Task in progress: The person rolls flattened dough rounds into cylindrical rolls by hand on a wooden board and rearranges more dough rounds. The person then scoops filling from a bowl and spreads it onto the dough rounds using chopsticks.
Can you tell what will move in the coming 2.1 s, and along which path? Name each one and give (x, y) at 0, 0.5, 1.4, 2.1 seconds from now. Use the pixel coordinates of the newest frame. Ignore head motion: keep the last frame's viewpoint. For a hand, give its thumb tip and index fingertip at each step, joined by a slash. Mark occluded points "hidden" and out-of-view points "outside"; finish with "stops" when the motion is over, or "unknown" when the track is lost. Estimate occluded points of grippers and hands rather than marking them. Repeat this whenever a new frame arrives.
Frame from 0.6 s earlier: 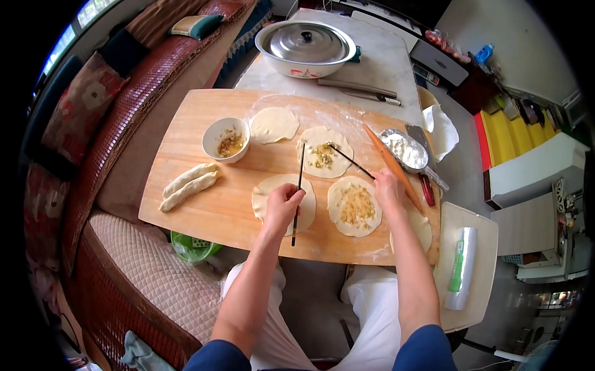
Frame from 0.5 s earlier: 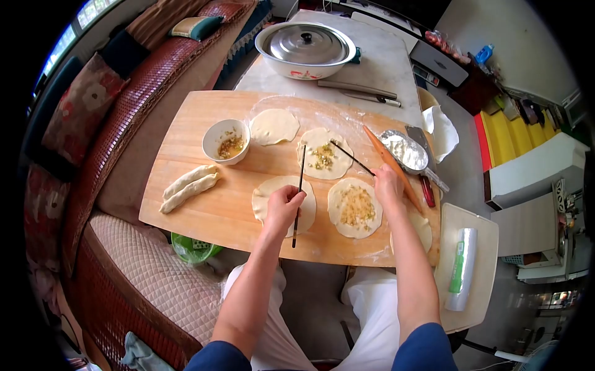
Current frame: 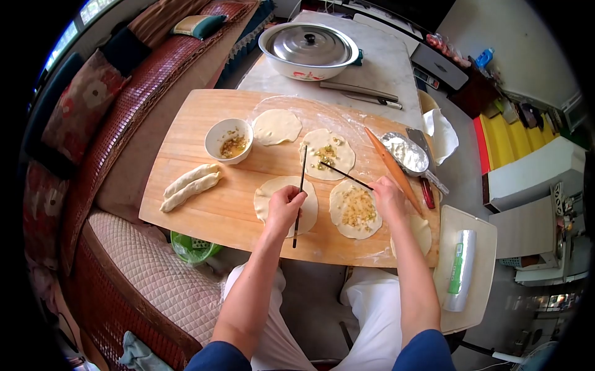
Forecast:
black chopstick: (350, 178) (354, 157) (337, 171) (340, 169)
right hand: (375, 190)/(370, 185) (374, 174)/(371, 168) (363, 186)/(357, 181) (367, 184)/(361, 179)

